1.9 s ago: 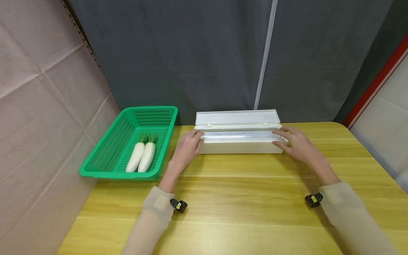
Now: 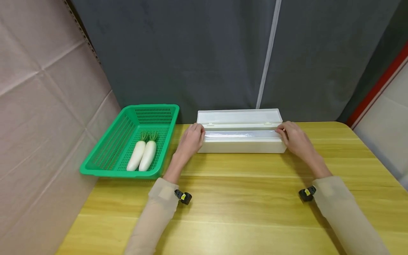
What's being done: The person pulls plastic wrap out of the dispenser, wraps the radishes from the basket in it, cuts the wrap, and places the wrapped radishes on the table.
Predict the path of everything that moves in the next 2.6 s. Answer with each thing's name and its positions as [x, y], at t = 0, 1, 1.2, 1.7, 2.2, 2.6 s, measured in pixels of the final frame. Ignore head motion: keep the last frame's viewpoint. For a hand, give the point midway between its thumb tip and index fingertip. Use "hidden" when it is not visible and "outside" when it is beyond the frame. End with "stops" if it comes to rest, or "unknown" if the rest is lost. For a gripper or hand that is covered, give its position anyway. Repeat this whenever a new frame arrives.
clear plastic wrap sheet: [240, 134] [241, 132] [241, 131] [241, 129] [240, 125] [241, 122]
left hand: [203, 133] [204, 130] [204, 128] [202, 123] [201, 117] [200, 111]
right hand: [279, 131] [278, 126] [278, 125] [280, 119] [283, 112] [288, 106]

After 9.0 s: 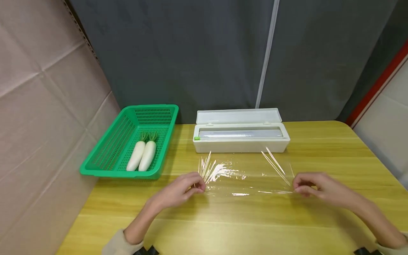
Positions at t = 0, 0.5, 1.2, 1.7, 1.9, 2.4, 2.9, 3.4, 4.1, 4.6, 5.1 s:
left hand: [203, 193] [204, 199] [207, 195] [205, 195] [206, 196] [204, 191] [197, 176] [182, 156] [158, 145] [145, 142] [139, 144]
right hand: [297, 193] [292, 201] [285, 194] stops

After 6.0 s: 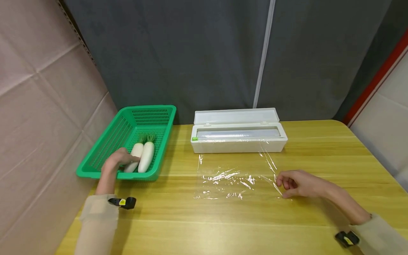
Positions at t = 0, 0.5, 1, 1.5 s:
white radish with green top: [135, 157] [134, 153] [135, 144] [142, 135]
left hand: [132, 162] [133, 160] [135, 148] [140, 137]

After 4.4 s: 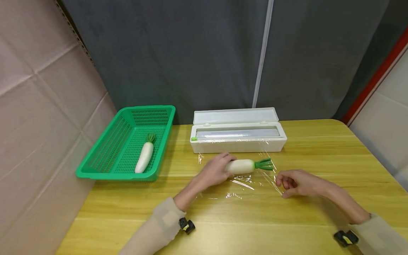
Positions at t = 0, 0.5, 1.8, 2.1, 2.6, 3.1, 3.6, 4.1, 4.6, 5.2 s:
clear plastic wrap sheet: [238, 176] [238, 176] [238, 176] [238, 176] [238, 176] [239, 179] [239, 172] [239, 168] [238, 165] [239, 164]
left hand: [236, 169] [236, 170] [215, 169] [205, 173] [201, 193] [199, 190] [199, 182] [201, 179] [202, 168] [204, 158]
right hand: [282, 193] [281, 193] [282, 195] [283, 196] [285, 199] [285, 197] [285, 189] [283, 182] [284, 173] [281, 165]

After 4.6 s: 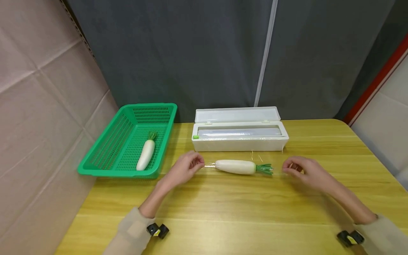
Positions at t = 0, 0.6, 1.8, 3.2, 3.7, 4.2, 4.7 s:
clear plastic wrap sheet: [242, 164] [242, 162] [241, 158] stops
white radish with green top: [238, 166] [238, 166] [238, 161] stops
left hand: [203, 167] [205, 157] [205, 156] stops
right hand: [285, 172] [283, 164] [280, 158] [275, 155] [274, 155] [273, 155] [279, 152]

